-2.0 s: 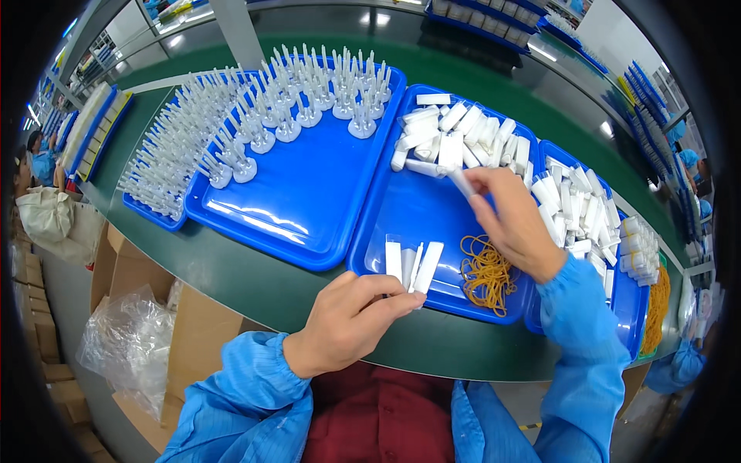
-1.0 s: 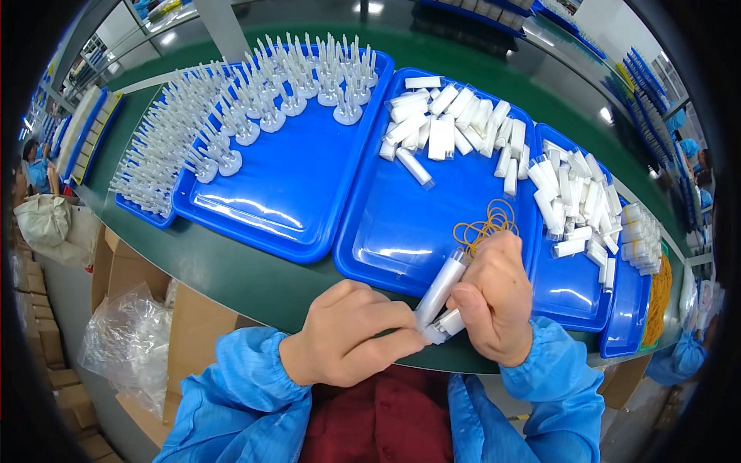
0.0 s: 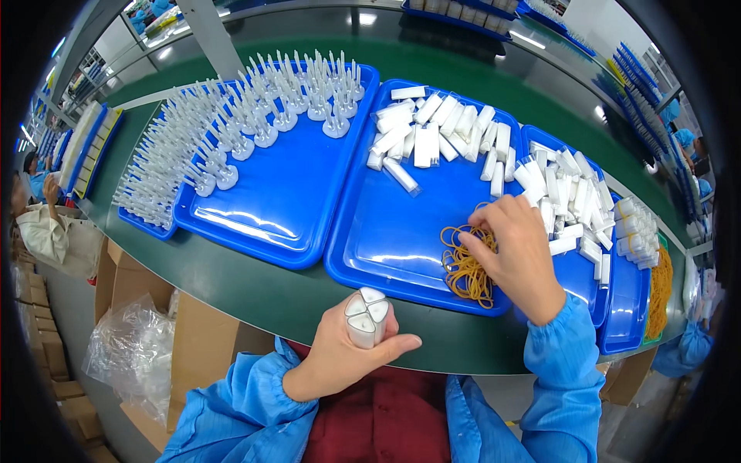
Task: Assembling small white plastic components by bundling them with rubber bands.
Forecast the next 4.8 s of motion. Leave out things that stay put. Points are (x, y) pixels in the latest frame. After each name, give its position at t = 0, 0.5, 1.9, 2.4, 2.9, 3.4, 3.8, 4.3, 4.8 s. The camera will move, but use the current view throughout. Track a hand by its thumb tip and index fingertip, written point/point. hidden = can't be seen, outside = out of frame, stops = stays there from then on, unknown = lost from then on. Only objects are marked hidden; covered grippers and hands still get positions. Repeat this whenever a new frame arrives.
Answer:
bundle of white tubes on a pronged base: (366, 317) (383, 266) (441, 313) (426, 299) (612, 264) (630, 247) hidden hidden hidden
pronged plastic base for white tubes: (265, 131) (265, 131) (265, 131) hidden hidden hidden hidden (249, 113) (385, 279)
white tube in clear sleeve: hidden hidden hidden hidden hidden hidden hidden (590, 248) (513, 274)
yellow rubber band: (472, 231) (471, 298) (421, 315) (528, 285) (602, 254) hidden hidden hidden hidden
left hand: (410, 344)/(392, 322) (444, 287)/(419, 281) (431, 324)/(416, 216) (453, 340)/(433, 253) (513, 325)/(474, 218) (403, 255)/(388, 201) (312, 240)/(308, 200) (265, 151)/(271, 142) (376, 306)/(384, 283)
right hand: (472, 234)/(479, 225) (485, 313)/(481, 296) (426, 326)/(435, 293) (426, 343)/(434, 297) (592, 280)/(631, 254) (627, 242)/(639, 236) (598, 255)/(604, 240) (585, 261)/(593, 237) (526, 267)/(534, 231)

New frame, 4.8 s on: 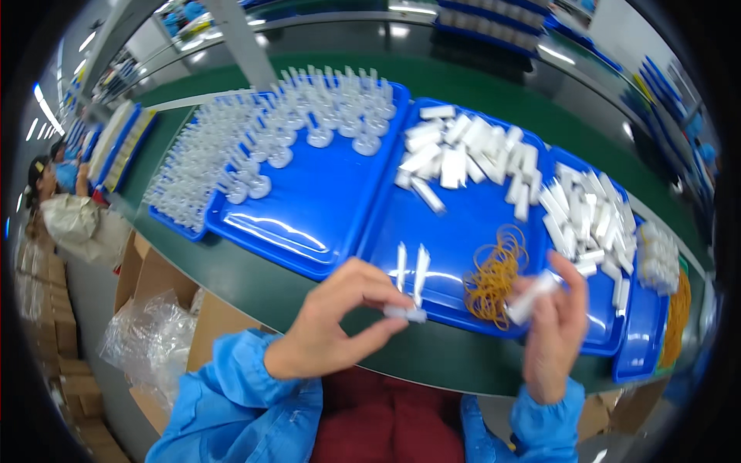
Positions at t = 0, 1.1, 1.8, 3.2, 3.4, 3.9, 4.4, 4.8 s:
pronged plastic base for white tubes: (406, 295) (401, 289) (410, 317) (420, 320) (402, 292) (392, 285) (435, 334) (407, 315)
white tube in clear sleeve: (531, 297) (415, 275) hidden hidden hidden hidden hidden hidden
white tube in clear sleeve: (427, 194) (424, 192) (457, 259) (446, 313) (419, 288) hidden hidden hidden
white tube in clear sleeve: hidden hidden hidden hidden hidden (468, 199) (477, 319) (430, 312)
left hand: (396, 320)/(405, 299) (394, 316)/(398, 305) (395, 348)/(420, 344) (414, 345)/(407, 322) (398, 327)/(401, 317) (401, 321)/(414, 314) (417, 368)/(440, 368) (404, 346)/(408, 333)
right hand: (545, 292)/(556, 255) (443, 214)/(440, 207) (462, 250)/(460, 220) (432, 321)/(451, 268) (465, 205)/(466, 182) (475, 215)/(476, 193) (466, 286)/(472, 301) (439, 263)/(437, 254)

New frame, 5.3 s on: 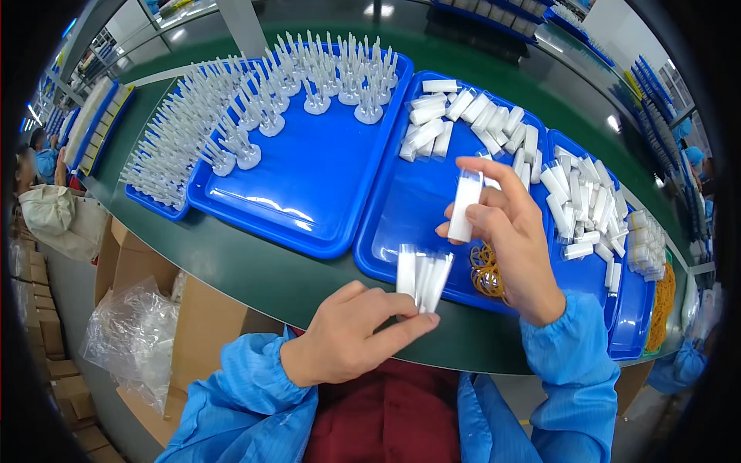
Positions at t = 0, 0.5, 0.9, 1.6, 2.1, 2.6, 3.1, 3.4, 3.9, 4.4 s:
pronged plastic base for white tubes: (421, 284) (486, 283) (476, 320) (468, 292) (475, 282) (586, 292) (356, 204) hidden (609, 296) (593, 310)
white tube in clear sleeve: (465, 207) (452, 290) hidden hidden hidden hidden hidden hidden hidden hidden
yellow rubber band: hidden hidden hidden hidden (531, 236) (496, 300) (456, 254) (519, 283) (451, 341) (457, 313)
left hand: (399, 327)/(433, 317) (421, 325)/(428, 294) (441, 358)/(444, 329) (442, 332)/(422, 312) (445, 297)/(423, 283) (494, 322)/(489, 300) (396, 195)/(389, 215) (495, 349)/(521, 287) (477, 323)/(484, 300) (461, 313)/(488, 221)
right hand: (461, 207)/(456, 168) (444, 295)/(456, 249) (410, 364)/(426, 300) (538, 260)/(547, 258) (552, 238)/(557, 240) (512, 364)/(499, 282) (645, 298)/(599, 299) (528, 249)/(548, 187) (460, 394)/(448, 371) (451, 348)/(485, 264)

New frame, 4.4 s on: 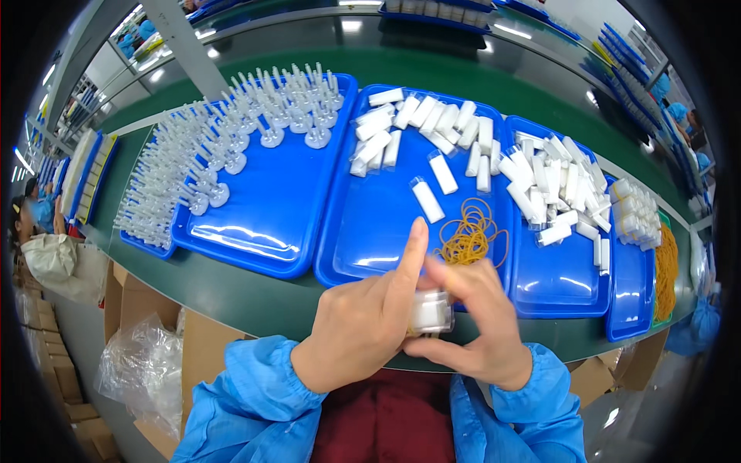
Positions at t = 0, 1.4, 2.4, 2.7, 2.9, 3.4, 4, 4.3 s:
pronged plastic base for white tubes: (426, 314) (655, 259) (651, 254) stops
pronged plastic base for white tubes: (271, 133) hidden (268, 121) (346, 249) (429, 332) (433, 334) (439, 313) (444, 312)
white tube in clear sleeve: hidden hidden (587, 281) (592, 265) (491, 274) (492, 281) (451, 310) (455, 309)
left hand: (427, 316)/(426, 224) (244, 202)/(246, 180) (271, 150)/(272, 139) (347, 279)/(347, 262) (413, 356)/(426, 342) (420, 359)/(434, 345) (412, 345)/(427, 333) (422, 345)/(441, 330)
right hand: (412, 352)/(431, 265) (663, 252)/(670, 249) (594, 287)/(591, 277) (587, 271)/(597, 245) (503, 268)/(505, 227) (499, 278)/(500, 240) (557, 254)/(552, 235) (551, 259)/(556, 236)

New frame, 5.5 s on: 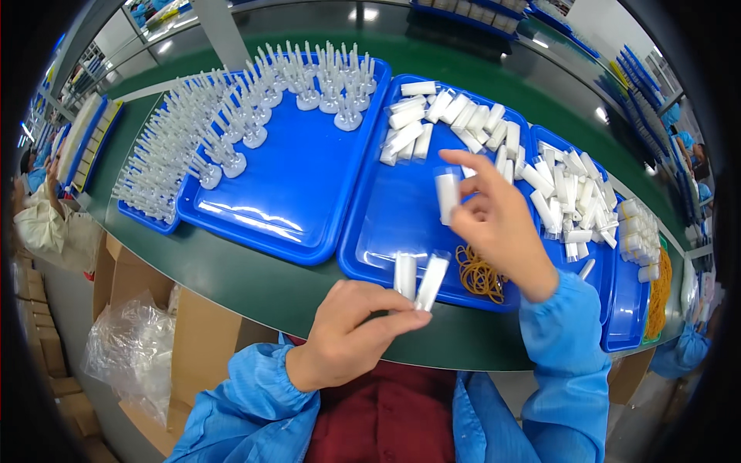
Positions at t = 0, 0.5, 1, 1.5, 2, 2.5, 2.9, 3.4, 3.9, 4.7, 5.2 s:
pronged plastic base for white tubes: (418, 285) (424, 291) (400, 271) (418, 281) (433, 297) (440, 288) (422, 321) (427, 337) (392, 269) (376, 236) (494, 316)
white tube in clear sleeve: (448, 196) (463, 256) (419, 267) hidden hidden hidden hidden hidden hidden hidden hidden
white tube in clear sleeve: (472, 172) (472, 172) (472, 172) (456, 217) (467, 243) (448, 278) hidden hidden hidden hidden hidden
yellow rubber band: hidden hidden hidden hidden hidden hidden hidden hidden (478, 215) (446, 303) (459, 293)
left hand: (398, 322)/(421, 317) (410, 334)/(434, 325) (396, 316)/(405, 299) (403, 332)/(434, 317) (410, 340)/(441, 330) (407, 339)/(431, 322) (436, 369)/(429, 290) (451, 359)/(448, 345) (428, 270)/(404, 261) (399, 252)/(390, 251) (456, 320)/(460, 226)
right hand: (454, 213)/(449, 165) (468, 247)/(466, 213) (476, 179)/(478, 156) (459, 217)/(460, 183) (469, 241)/(469, 202) (444, 292)/(455, 236) (421, 349)/(419, 309) (423, 364)/(421, 305) (495, 217)/(501, 209) (525, 341)/(512, 317) (440, 355)/(477, 243)

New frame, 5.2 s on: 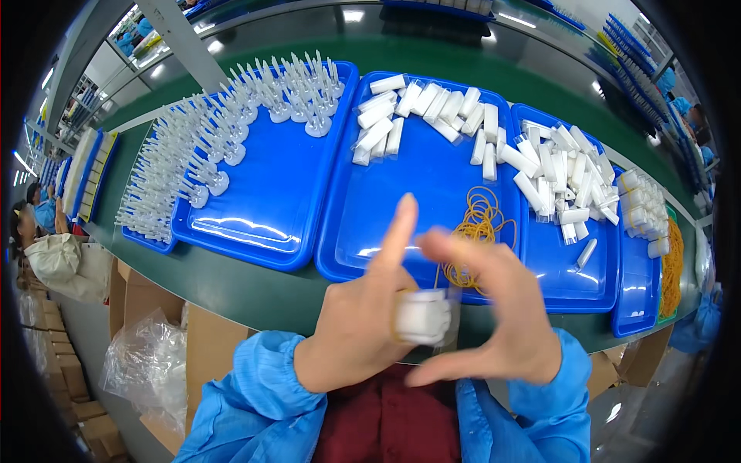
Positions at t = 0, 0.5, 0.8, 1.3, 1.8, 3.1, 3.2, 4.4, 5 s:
pronged plastic base for white tubes: (424, 318) (420, 315) (432, 317) (657, 250) (651, 249) (658, 247) stops
pronged plastic base for white tubes: (217, 181) (217, 181) (217, 181) hidden hidden (392, 277) (399, 281) (445, 295) (468, 302)
white tube in clear sleeve: (587, 252) (587, 252) (587, 252) (587, 252) (587, 252) (462, 258) (458, 260) (451, 285) (478, 300)
white tube in clear sleeve: hidden hidden hidden hidden hidden hidden hidden (579, 217) (557, 253)
yellow rubber band: (431, 289) (419, 307) (412, 318) (662, 252) hidden hidden hidden hidden hidden
left hand: (438, 317)/(422, 220) (423, 298)/(450, 297) (440, 303)/(425, 206) (442, 336)/(416, 214) (338, 255)/(342, 196) (380, 285)/(380, 258) (385, 289)/(385, 262) (418, 332)/(432, 324) (431, 337)/(460, 332)
right hand: (416, 355)/(444, 236) (418, 381)/(401, 337) (408, 351)/(423, 273) (660, 261)/(678, 257) (656, 244)/(665, 238) (461, 262)/(476, 207) (461, 263)/(475, 208) (569, 238)/(577, 232) (578, 238)/(571, 247)

